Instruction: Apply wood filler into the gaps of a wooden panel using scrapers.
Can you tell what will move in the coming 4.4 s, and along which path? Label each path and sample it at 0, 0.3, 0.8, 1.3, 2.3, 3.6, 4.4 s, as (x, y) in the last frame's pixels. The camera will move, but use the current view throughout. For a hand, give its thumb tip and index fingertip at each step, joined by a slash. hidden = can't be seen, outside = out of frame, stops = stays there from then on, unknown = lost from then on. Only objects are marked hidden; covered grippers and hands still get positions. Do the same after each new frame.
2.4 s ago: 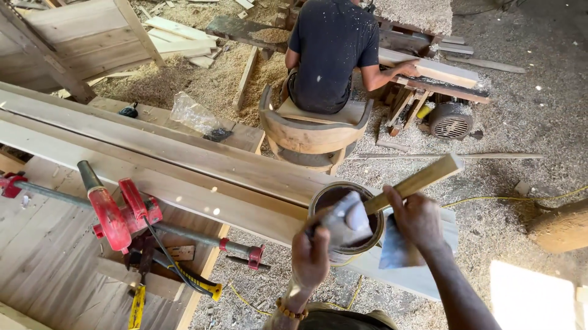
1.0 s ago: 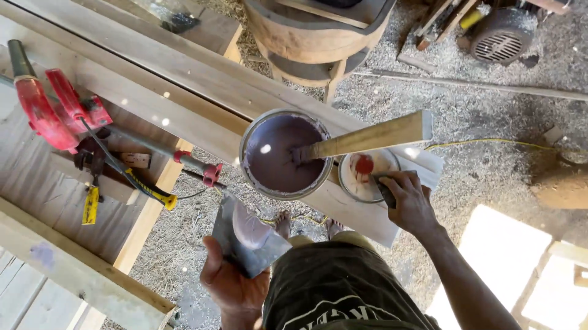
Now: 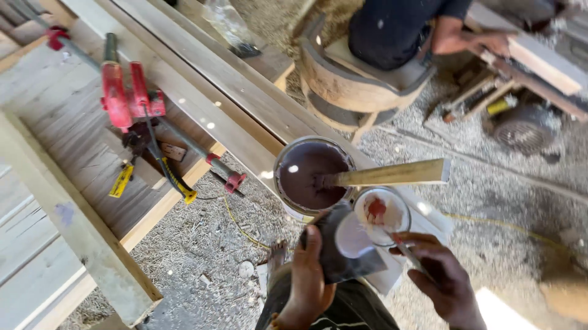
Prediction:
metal scraper with a blob of filler: (347, 244) (344, 263) (293, 294) (303, 296) outside outside outside
metal scraper with black grip: (411, 258) (403, 279) (401, 244) (391, 241) (331, 321) outside outside
left hand: (310, 226)/(332, 213) (300, 245)/(323, 224) (249, 287)/(279, 258) (261, 292)/(291, 267) outside/(260, 312) outside outside
right hand: (409, 273)/(414, 248) (404, 289)/(388, 278) (406, 251)/(389, 232) (397, 254)/(388, 228) outside/(309, 329) outside outside

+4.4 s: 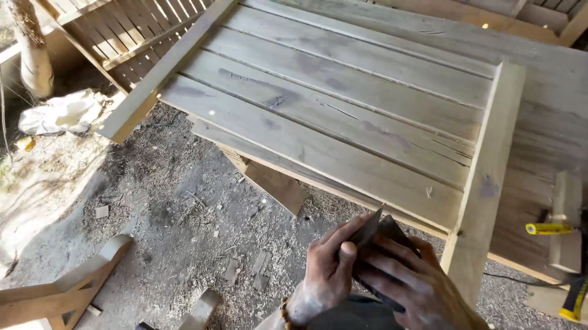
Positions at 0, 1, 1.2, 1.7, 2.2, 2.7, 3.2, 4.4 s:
metal scraper with a blob of filler: (364, 233) (369, 118) (363, 118) (360, 76) (356, 102) (367, 95) (369, 86) (355, 109)
metal scraper with black grip: (390, 257) (388, 131) (382, 132) (364, 116) (372, 113) (374, 108) (380, 112) (350, 116)
left hand: (353, 245)/(362, 215) (349, 105)/(372, 109) (348, 94)/(371, 102) (349, 67)/(371, 74) (349, 75)/(368, 87) (349, 82)/(371, 89) (356, 77)/(378, 87) (350, 83)/(372, 93)
right hand: (393, 308)/(362, 275) (365, 161)/(364, 132) (367, 147)/(375, 132) (345, 142)/(343, 102) (360, 132)/(366, 101) (347, 138)/(354, 101) (369, 132)/(368, 101) (341, 128)/(350, 107)

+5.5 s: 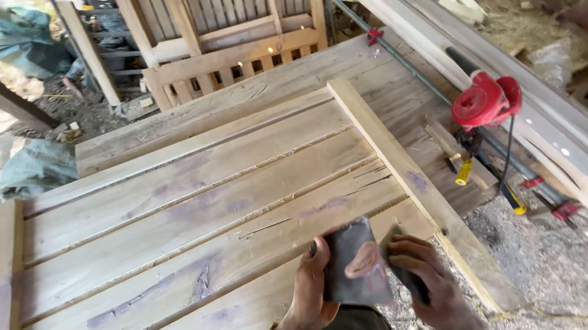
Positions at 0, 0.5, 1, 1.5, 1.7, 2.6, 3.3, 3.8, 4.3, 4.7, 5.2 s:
metal scraper with a blob of filler: (356, 263) (354, 255) (373, 248) (341, 232) (369, 265) (366, 257) (361, 260) (353, 239) (371, 240) (341, 229) (362, 256)
metal scraper with black grip: (401, 261) (387, 279) (404, 259) (409, 282) (411, 245) (416, 253) (401, 255) (391, 252) (402, 248) (390, 262) (406, 258)
left hand: (319, 235)/(344, 226) (328, 239)/(348, 232) (362, 258)/(372, 233) (311, 225)/(329, 211) (327, 232)/(352, 224) (341, 247)/(357, 230) (322, 232)/(347, 223) (328, 238)/(343, 221) (354, 244)/(363, 226) (317, 233)/(331, 211) (325, 232)/(349, 224)
right hand: (405, 274)/(396, 260) (403, 317)/(381, 286) (406, 295)/(384, 269) (404, 307)/(408, 294) (420, 268)/(408, 247) (423, 280)/(405, 251) (409, 272)/(398, 253) (395, 299)/(377, 272) (406, 276)/(385, 255) (398, 298)/(378, 270) (425, 289)/(400, 267)

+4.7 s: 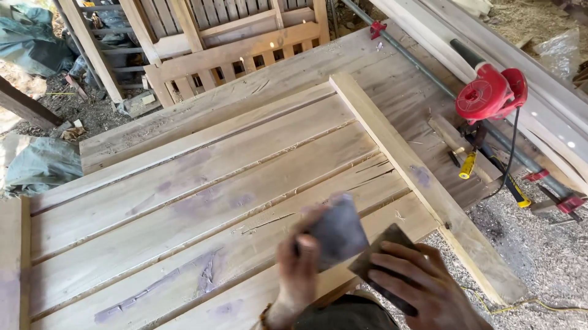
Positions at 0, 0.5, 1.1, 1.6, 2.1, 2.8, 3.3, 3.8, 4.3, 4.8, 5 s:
metal scraper with a blob of filler: (336, 231) (358, 258) (358, 266) (338, 239) (353, 261) (350, 256) (339, 235) (355, 255) (363, 252) (372, 239) (360, 238)
metal scraper with black grip: (386, 264) (402, 259) (405, 258) (374, 270) (411, 253) (404, 245) (375, 260) (418, 246) (402, 260) (391, 261) (387, 267)
left hand: (312, 236)/(326, 213) (320, 234)/(344, 225) (320, 241)/(342, 229) (309, 242)/(325, 220) (316, 239)/(338, 230) (321, 245)/(341, 232) (317, 241)/(326, 216) (320, 234)/(342, 226) (323, 236)/(347, 223) (359, 244)/(367, 222) (337, 241)/(348, 219)
right hand: (394, 300)/(373, 272) (421, 290)/(395, 269) (415, 277)/(397, 254) (390, 312)/(363, 280) (426, 288)/(397, 256) (412, 275)/(393, 247) (393, 308)/(360, 274) (431, 281)/(402, 251) (395, 281)/(399, 270) (399, 302)/(369, 274) (402, 313)/(370, 278)

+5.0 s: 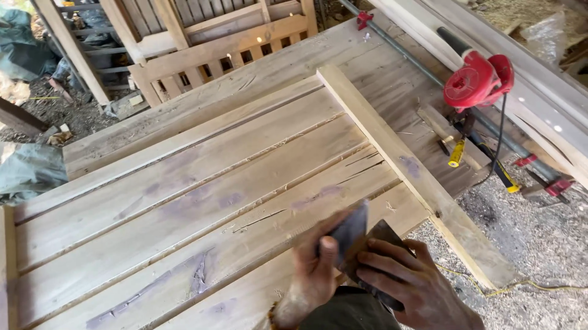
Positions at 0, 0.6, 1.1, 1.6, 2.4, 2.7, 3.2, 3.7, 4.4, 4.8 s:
metal scraper with a blob of filler: (349, 231) (372, 260) (400, 240) (456, 237) (444, 300) (445, 296) (454, 308) (451, 311) (453, 314) (447, 317)
metal scraper with black grip: (379, 258) (437, 260) (440, 254) (482, 227) (426, 204) (429, 208) (425, 212) (423, 208) (460, 228) (462, 235)
left hand: (325, 235)/(338, 212) (340, 230)/(365, 227) (365, 222)/(387, 215) (428, 215)/(441, 215) (415, 313)/(416, 297) (415, 305)/(419, 291) (425, 322)/(430, 307) (424, 328)/(431, 313) (423, 328)/(430, 315) (417, 325)/(426, 327)
right hand: (394, 303)/(362, 270) (443, 291)/(422, 264) (435, 286)/(438, 263) (512, 252)/(486, 245) (455, 203)/(431, 219) (457, 206)/(436, 220) (454, 210)/(433, 227) (447, 205)/(430, 222) (485, 227)/(459, 240) (477, 237)/(451, 240)

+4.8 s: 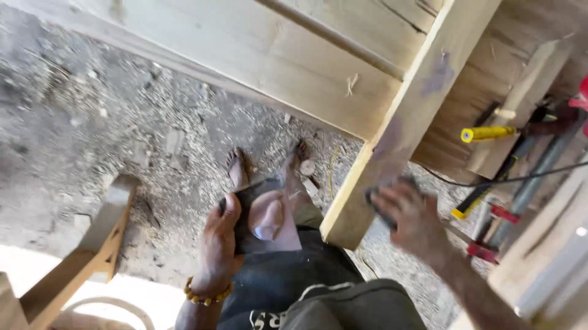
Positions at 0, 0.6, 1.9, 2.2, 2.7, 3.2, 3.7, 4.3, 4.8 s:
metal scraper with a blob of filler: (266, 217) (304, 173) (345, 137) (358, 154) (337, 147) (394, 172) (364, 173) (359, 181) (356, 178)
metal scraper with black grip: (390, 202) (388, 225) (425, 228) (421, 191) (426, 186) (413, 225) (401, 239) (397, 247) (392, 256)
left hand: (230, 192)/(246, 202) (302, 165)/(302, 147) (365, 103)/(351, 115) (388, 111)/(362, 125) (357, 105)/(342, 122) (412, 133)/(403, 164) (386, 138)/(377, 151) (380, 148)/(373, 158) (374, 146)/(370, 158)
right hand: (397, 218)/(374, 193) (383, 252)/(377, 225) (430, 233)/(423, 213) (429, 194)/(418, 177) (433, 195)/(421, 177) (418, 237)/(409, 217) (402, 255)/(398, 230) (395, 263)/(393, 242) (389, 273)/(394, 251)

